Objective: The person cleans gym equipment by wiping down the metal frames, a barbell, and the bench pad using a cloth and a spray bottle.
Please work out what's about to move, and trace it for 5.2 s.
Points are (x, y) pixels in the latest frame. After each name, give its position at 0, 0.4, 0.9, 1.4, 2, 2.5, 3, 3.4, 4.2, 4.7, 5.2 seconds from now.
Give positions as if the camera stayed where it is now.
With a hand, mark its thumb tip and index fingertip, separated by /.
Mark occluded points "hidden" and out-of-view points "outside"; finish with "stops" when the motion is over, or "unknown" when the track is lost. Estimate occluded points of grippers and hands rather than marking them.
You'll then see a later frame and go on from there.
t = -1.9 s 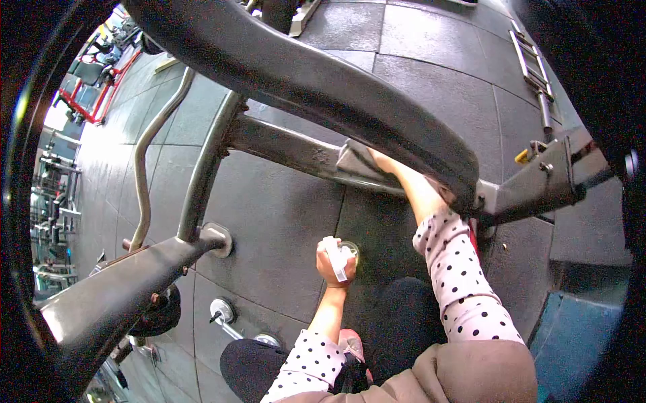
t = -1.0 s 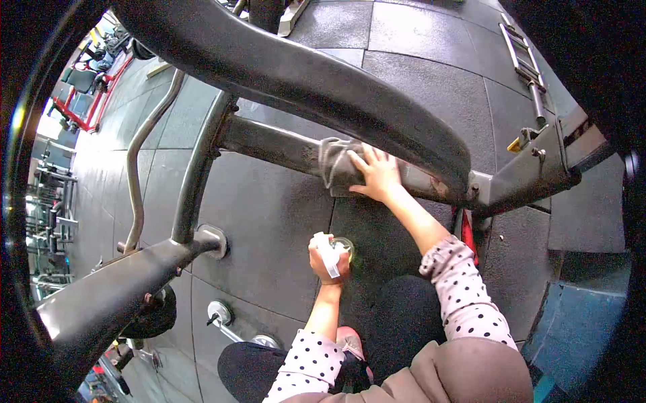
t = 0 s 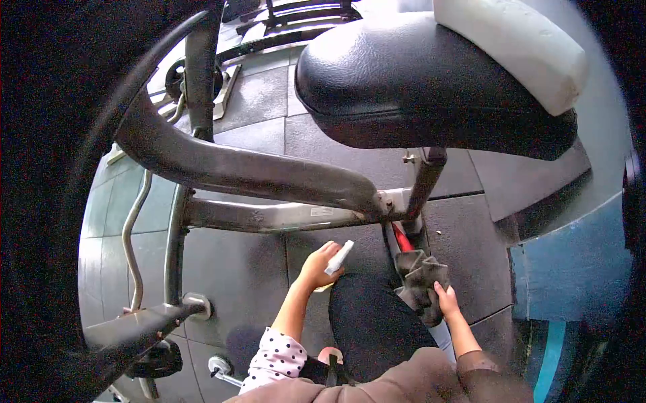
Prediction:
clear spray bottle with white trigger: (332, 267) (346, 264) (323, 270) (323, 272) (320, 275) (320, 275) (320, 275) (320, 275) (321, 273) stops
dark gray cleaning cloth: (421, 283) (443, 268) (388, 184) (389, 193) (389, 184) (381, 178) (387, 188) (416, 258) (383, 195) (378, 182) (427, 265)
left hand: (342, 269)/(341, 250) (356, 265)/(353, 247) (333, 266)/(321, 257) (335, 268)/(320, 260) (332, 271)/(314, 262) (331, 271)/(315, 261) (331, 272)/(313, 262) (331, 271)/(314, 262) (332, 269)/(311, 260) (333, 267)/(310, 260) (333, 261)/(314, 254)
right hand: (436, 281)/(433, 278) (454, 274)/(467, 260) (387, 203)/(388, 181) (392, 218)/(392, 195) (392, 212)/(395, 196) (384, 183)/(380, 173) (390, 215)/(391, 198) (429, 264)/(428, 247) (387, 192)/(391, 194) (383, 181)/(388, 178) (446, 263)/(437, 266)

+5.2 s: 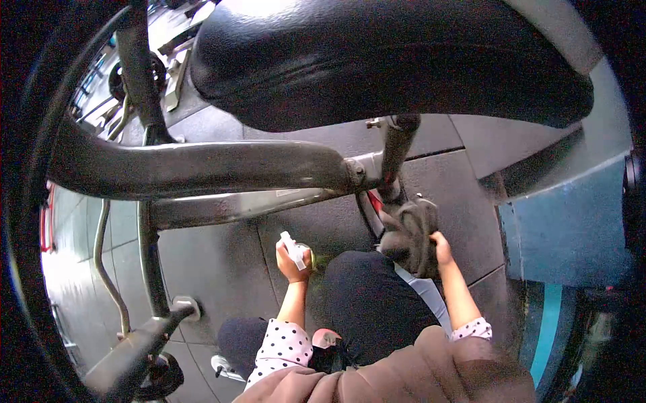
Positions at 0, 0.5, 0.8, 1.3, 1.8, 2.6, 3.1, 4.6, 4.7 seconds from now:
clear spray bottle with white trigger: (300, 256) (310, 237) (310, 238) (317, 229) (312, 238) (354, 247) (379, 251) (370, 238) (368, 236)
dark gray cleaning cloth: (410, 236) (463, 254) (496, 247) (452, 202) (392, 207) (413, 213) (417, 208) (410, 156) (412, 161)
left hand: (306, 245)/(285, 239) (316, 230)/(299, 218) (318, 231)/(300, 216) (321, 228)/(311, 215) (318, 231)/(314, 212) (368, 238)/(365, 215) (391, 233)/(384, 217) (378, 225)/(369, 214) (376, 223)/(366, 213)
right hand: (430, 233)/(421, 236) (475, 256)/(482, 245) (510, 260)/(520, 243) (492, 190)/(468, 175) (418, 184)/(398, 169) (425, 224)/(437, 203) (436, 208)/(444, 202) (396, 170)/(388, 160) (397, 176)/(392, 168)

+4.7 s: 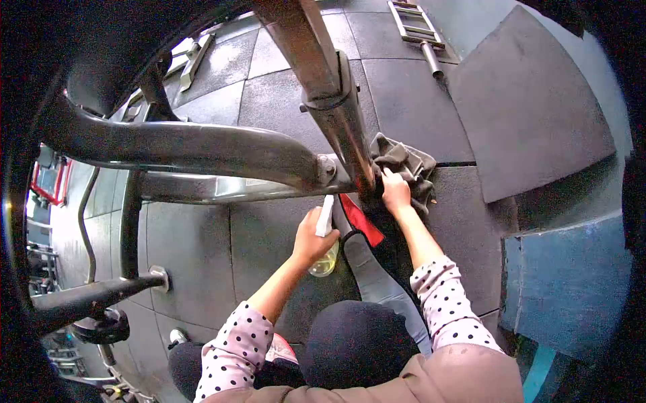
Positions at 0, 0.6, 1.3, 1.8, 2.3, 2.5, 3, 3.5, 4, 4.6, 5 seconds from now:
clear spray bottle with white trigger: (324, 245) (316, 242) (324, 256) (328, 275) (319, 269) (308, 261) (303, 260) (300, 262) (302, 263) (305, 260) (310, 259)
dark gray cleaning cloth: (405, 169) (410, 183) (408, 199) (410, 182) (407, 193) stops
gray weightlifting belt with red strap: (382, 286) (382, 286) (382, 286) (382, 286) (373, 289) (372, 287) (372, 290) (378, 293) (388, 303) (439, 321) (517, 339)
left hand: (336, 232)/(327, 218) (327, 228)/(317, 215) (339, 245)/(339, 223) (346, 265)/(351, 237) (333, 261)/(341, 228) (325, 251)/(329, 232) (316, 248)/(321, 226) (312, 250)/(318, 225) (315, 250)/(321, 229) (316, 247)/(323, 224) (321, 247)/(329, 226)
right hand: (386, 185)/(381, 174) (386, 184)/(382, 171) (386, 212)/(383, 199) (387, 192)/(381, 179) (348, 262)/(373, 225) (349, 260)/(375, 221) (348, 259)/(365, 239) (372, 260)/(379, 239) (384, 290)/(383, 273) (450, 304)/(448, 293) (528, 324)/(527, 317)

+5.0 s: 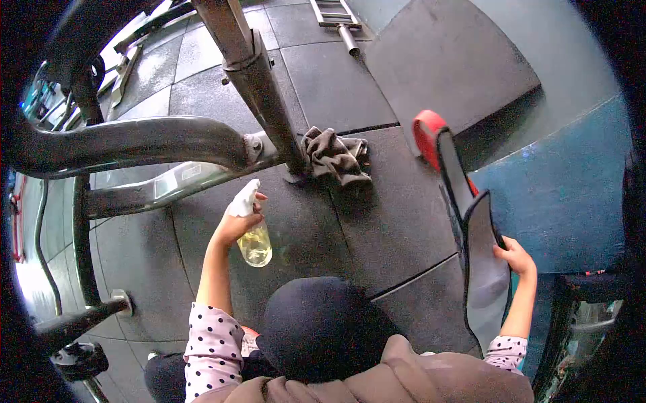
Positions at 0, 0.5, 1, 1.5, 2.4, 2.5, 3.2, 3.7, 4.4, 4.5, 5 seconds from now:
clear spray bottle with white trigger: (253, 233) (248, 234) (247, 228) (249, 227) (271, 241) (271, 240) (239, 244) (249, 236) (243, 232) (241, 234) (247, 233)
dark gray cleaning cloth: (336, 158) (336, 158) (336, 158) (339, 156) (414, 151) (409, 155) (295, 179) (300, 175) (306, 174) (304, 175) (314, 188)
gray weightlifting belt with red strap: (485, 264) (466, 284) (447, 264) (435, 245) stops
left hand: (261, 219)/(264, 196) (256, 220)/(258, 196) (256, 213)/(259, 194) (261, 215)/(263, 195) (280, 217)/(272, 210) (280, 216)/(271, 209) (248, 224)/(233, 206) (254, 220)/(239, 202) (251, 219)/(243, 205) (251, 222)/(242, 207) (255, 217)/(248, 201)
right hand: (491, 248)/(488, 244) (471, 268)/(470, 265) (449, 250)/(459, 243) (314, 188)/(306, 146) (455, 152)/(442, 144) (448, 155)/(438, 144) (267, 206)/(266, 177) (249, 183)/(259, 177) (244, 165)/(252, 147) (240, 157)/(248, 138) (286, 205)/(285, 177)

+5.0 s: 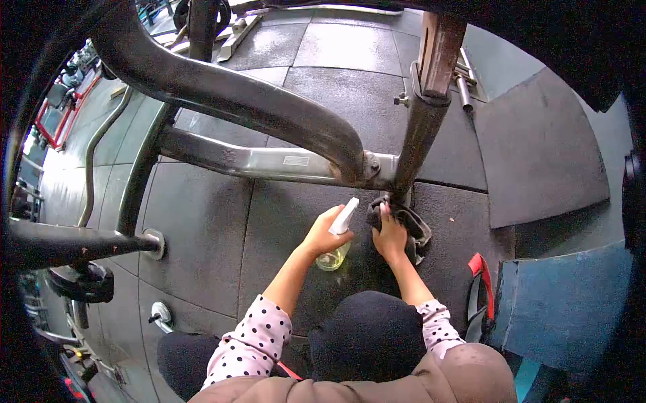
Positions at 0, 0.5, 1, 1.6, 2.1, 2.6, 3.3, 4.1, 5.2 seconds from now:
clear spray bottle with white trigger: (335, 243) (334, 242) (333, 241) (336, 246) (348, 256) stops
dark gray cleaning cloth: (404, 225) (400, 217) (395, 212) (413, 220) (472, 222) (422, 221) (413, 219) (405, 216) (415, 218)
left hand: (350, 231)/(348, 213) (349, 234)/(344, 210) (346, 232)/(345, 214) (351, 237)/(346, 214) (366, 247)/(363, 234) (365, 242)/(361, 231) (363, 249)/(360, 234) stops
right hand: (375, 229)/(385, 205) (356, 209)/(367, 188) (351, 200)/(361, 199) (404, 219)/(410, 209) (491, 216)/(485, 208) (377, 226)/(386, 208) (386, 221)/(386, 207) (372, 214)/(374, 197) (401, 225)/(394, 211)

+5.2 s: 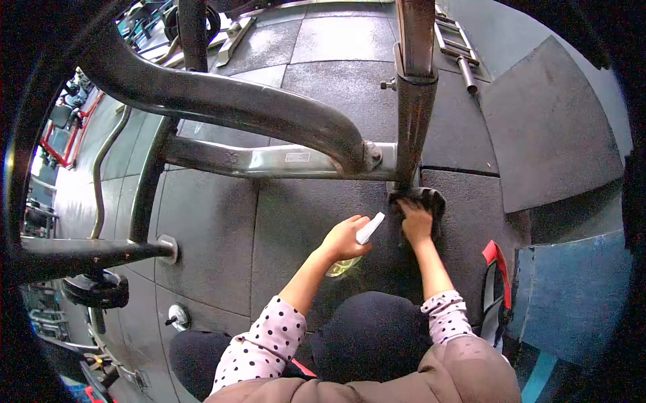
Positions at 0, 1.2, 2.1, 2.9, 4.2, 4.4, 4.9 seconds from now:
clear spray bottle with white trigger: (351, 252) (351, 251) (385, 243) (376, 237) (342, 214) (339, 214) (338, 222)
dark gray cleaning cloth: (423, 207) (438, 189) (440, 174) (439, 182) (387, 223) (383, 221) (389, 221)
left hand: (368, 245)/(366, 229) (368, 241)/(364, 229) (393, 241)/(394, 230) (385, 233)/(383, 217) (349, 206)/(343, 184) (345, 204)/(339, 185) (351, 211)/(347, 188)
right hand: (410, 215)/(402, 201) (420, 178)/(417, 166) (421, 167)/(412, 156) (420, 177)/(415, 163) (381, 206)/(379, 189) (372, 192)/(374, 182) (375, 206)/(372, 190)

